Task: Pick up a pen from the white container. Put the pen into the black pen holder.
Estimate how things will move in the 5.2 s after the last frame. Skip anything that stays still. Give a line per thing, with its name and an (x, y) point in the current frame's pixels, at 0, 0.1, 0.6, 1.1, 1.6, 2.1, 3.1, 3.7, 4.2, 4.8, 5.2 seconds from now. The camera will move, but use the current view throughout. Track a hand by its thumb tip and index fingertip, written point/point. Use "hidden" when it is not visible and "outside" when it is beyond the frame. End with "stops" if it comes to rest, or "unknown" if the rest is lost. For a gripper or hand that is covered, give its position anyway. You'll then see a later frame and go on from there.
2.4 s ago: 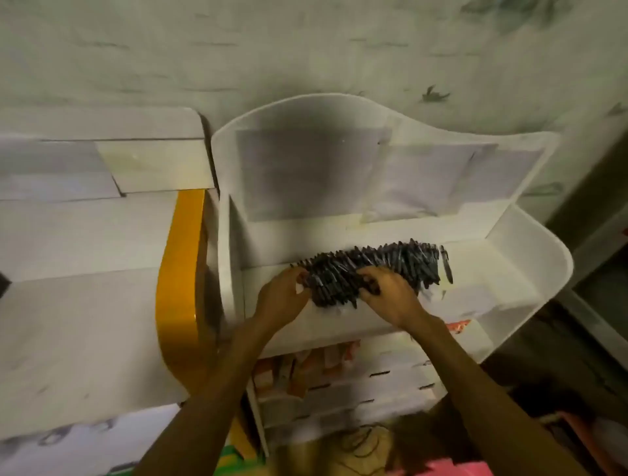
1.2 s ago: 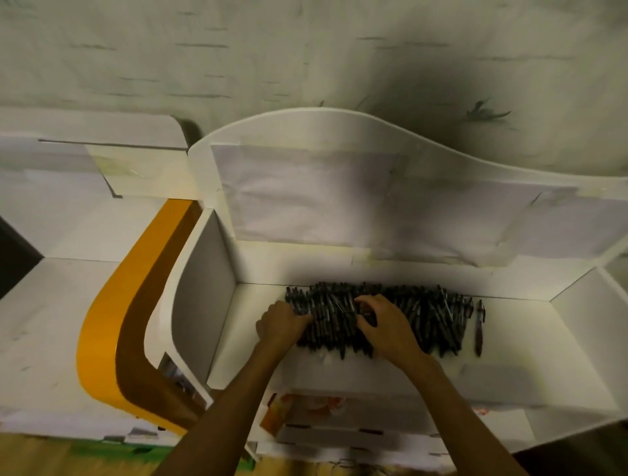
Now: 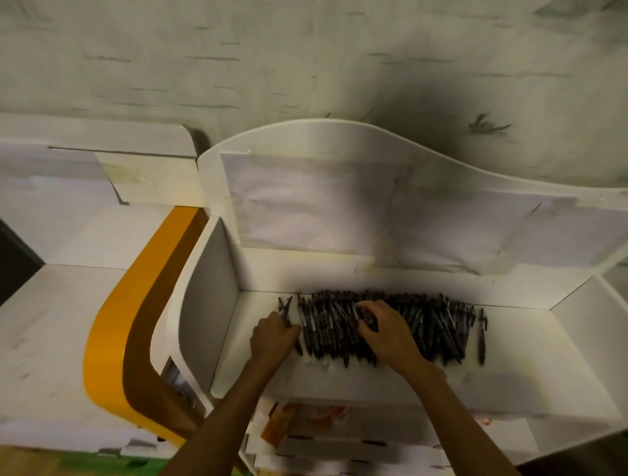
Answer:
first bunch of black pens: (285, 312) (288, 313) (292, 307) (295, 312) (296, 306) (296, 307) (278, 300) (278, 304) (269, 304) (226, 288) outside
left hand: (297, 325)/(285, 328) (296, 328)/(283, 332) (295, 316)/(290, 318) (306, 320)/(293, 328) (312, 315)/(301, 321) (307, 316)/(300, 324) (291, 298)/(292, 318) (288, 305)/(287, 321) (282, 306)/(280, 325) (248, 292)/(252, 299) (25, 372)/(31, 363)
right hand: (358, 318)/(356, 303) (359, 319)/(357, 304) (361, 320)/(358, 303) (369, 324)/(365, 308) (368, 323)/(363, 307) (365, 323)/(360, 308) (357, 331)/(351, 314) (353, 321)/(347, 304) (348, 321)/(342, 303) (310, 299)/(301, 278) (136, 326)/(120, 297)

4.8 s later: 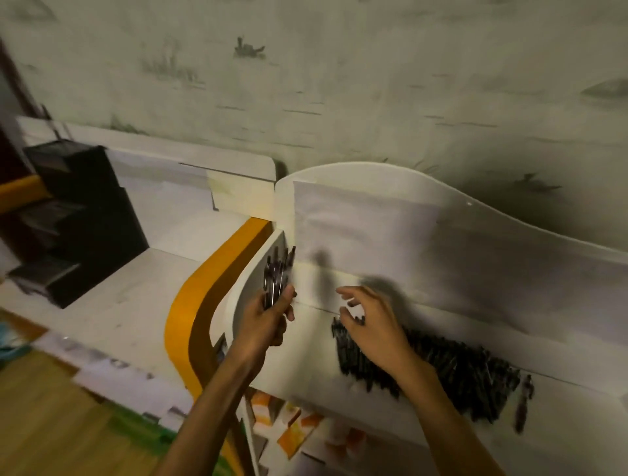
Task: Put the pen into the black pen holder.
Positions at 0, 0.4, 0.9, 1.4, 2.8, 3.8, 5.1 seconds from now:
first bunch of black pens: (276, 281) (123, 287) outside outside outside (1, 121) (1, 118)
black pen: hidden hidden hidden hidden outside (33, 111) (46, 121)
left hand: (291, 287)/(294, 296) (140, 303)/(143, 300) outside outside outside (10, 127)/(7, 134) (2, 122)/(17, 128)
right hand: (341, 310)/(337, 290) (209, 291)/(205, 268) outside outside outside/(7, 127) (37, 96)/(47, 99) (34, 108)/(39, 106)

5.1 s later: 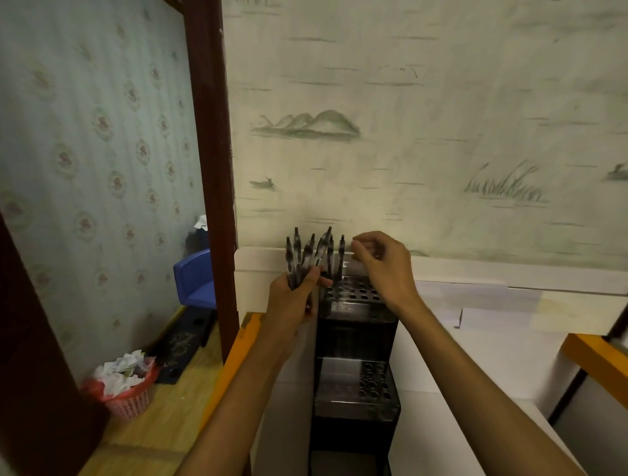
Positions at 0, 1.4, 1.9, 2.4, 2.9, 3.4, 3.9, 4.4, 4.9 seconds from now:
first bunch of black pens: (300, 261) (302, 266) (302, 265) (316, 266) (323, 266) (297, 263) (302, 264) (311, 265) (317, 269)
black pen: hidden (359, 243) (352, 255) stops
black pen: hidden hidden hidden hidden (346, 255) (369, 246) (366, 249) (363, 257) (363, 257)
left hand: (314, 268)/(321, 272) (314, 273)/(318, 280) (307, 274)/(317, 277) (322, 274)/(327, 276) (330, 272)/(338, 273) (301, 274)/(315, 277) (303, 274)/(316, 277) (315, 275)/(323, 278) (339, 279)/(337, 271)
right hand: (355, 243)/(353, 239) (363, 231)/(359, 230) (352, 250)/(350, 248) (355, 250)/(350, 253) (355, 250)/(346, 252) (380, 230)/(377, 230) (368, 240)/(368, 239) (373, 250)/(373, 247) (356, 251)/(349, 256)

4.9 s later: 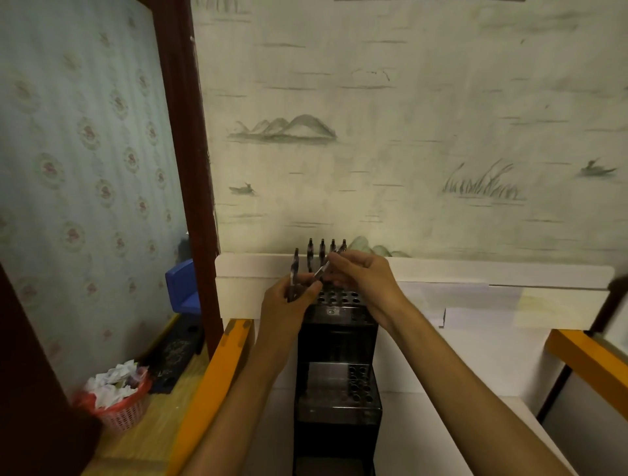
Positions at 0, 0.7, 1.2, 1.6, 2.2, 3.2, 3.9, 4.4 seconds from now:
black pen: (328, 264) (362, 246) (357, 246) (355, 258) hidden (355, 261) stops
black pen: hidden (288, 265) (295, 266) (299, 265) (333, 260) (371, 244) (361, 262) (357, 263)
left hand: (317, 283)/(315, 275) (288, 272)/(297, 284) (298, 279)/(306, 274) (300, 282)/(305, 285) (324, 277)/(331, 278) (313, 293)/(311, 280) (311, 304)/(311, 289) (394, 332)/(398, 311)
right hand: (332, 254)/(326, 259) (367, 232)/(365, 225) (360, 237)/(360, 227) (354, 256)/(353, 250) (342, 258)/(338, 258) (373, 234)/(373, 227) (364, 269)/(365, 264) (424, 322)/(422, 308)

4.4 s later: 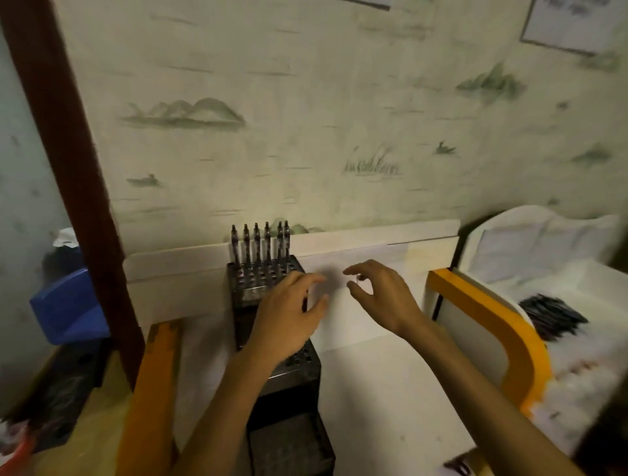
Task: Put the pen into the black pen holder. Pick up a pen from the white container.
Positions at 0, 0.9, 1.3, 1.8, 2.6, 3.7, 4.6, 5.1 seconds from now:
left hand: (327, 294)/(327, 276) outside outside (565, 337)/(553, 329) (519, 328)/(511, 338) (515, 335)/(511, 344) (507, 330)/(504, 337) (508, 335)/(500, 340)
right hand: (348, 282)/(344, 271) outside outside (598, 348)/(586, 338) (554, 319)/(542, 314) (548, 313)/(537, 309) (550, 309)/(538, 304) (550, 308)/(539, 303)

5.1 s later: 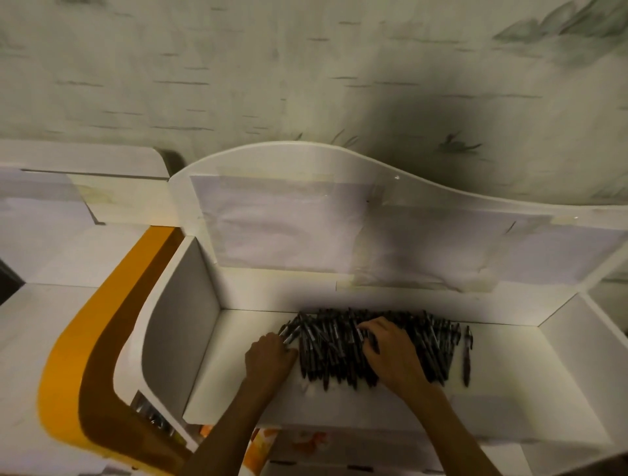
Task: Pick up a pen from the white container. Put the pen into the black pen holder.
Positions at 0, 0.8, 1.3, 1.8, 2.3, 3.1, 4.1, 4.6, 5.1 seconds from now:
second bunch of black pens: (289, 333) (284, 323) (259, 309) (255, 322) (257, 292) outside outside outside outside
left hand: (290, 346)/(279, 347) (294, 331)/(285, 346) (278, 307)/(271, 329) (269, 322)/(268, 339) (275, 311)/(271, 303) outside outside outside outside
right hand: (366, 336)/(359, 322) (363, 332)/(357, 317) (354, 325)/(346, 313) (357, 329)/(349, 316) (329, 314)/(320, 302) outside outside outside outside

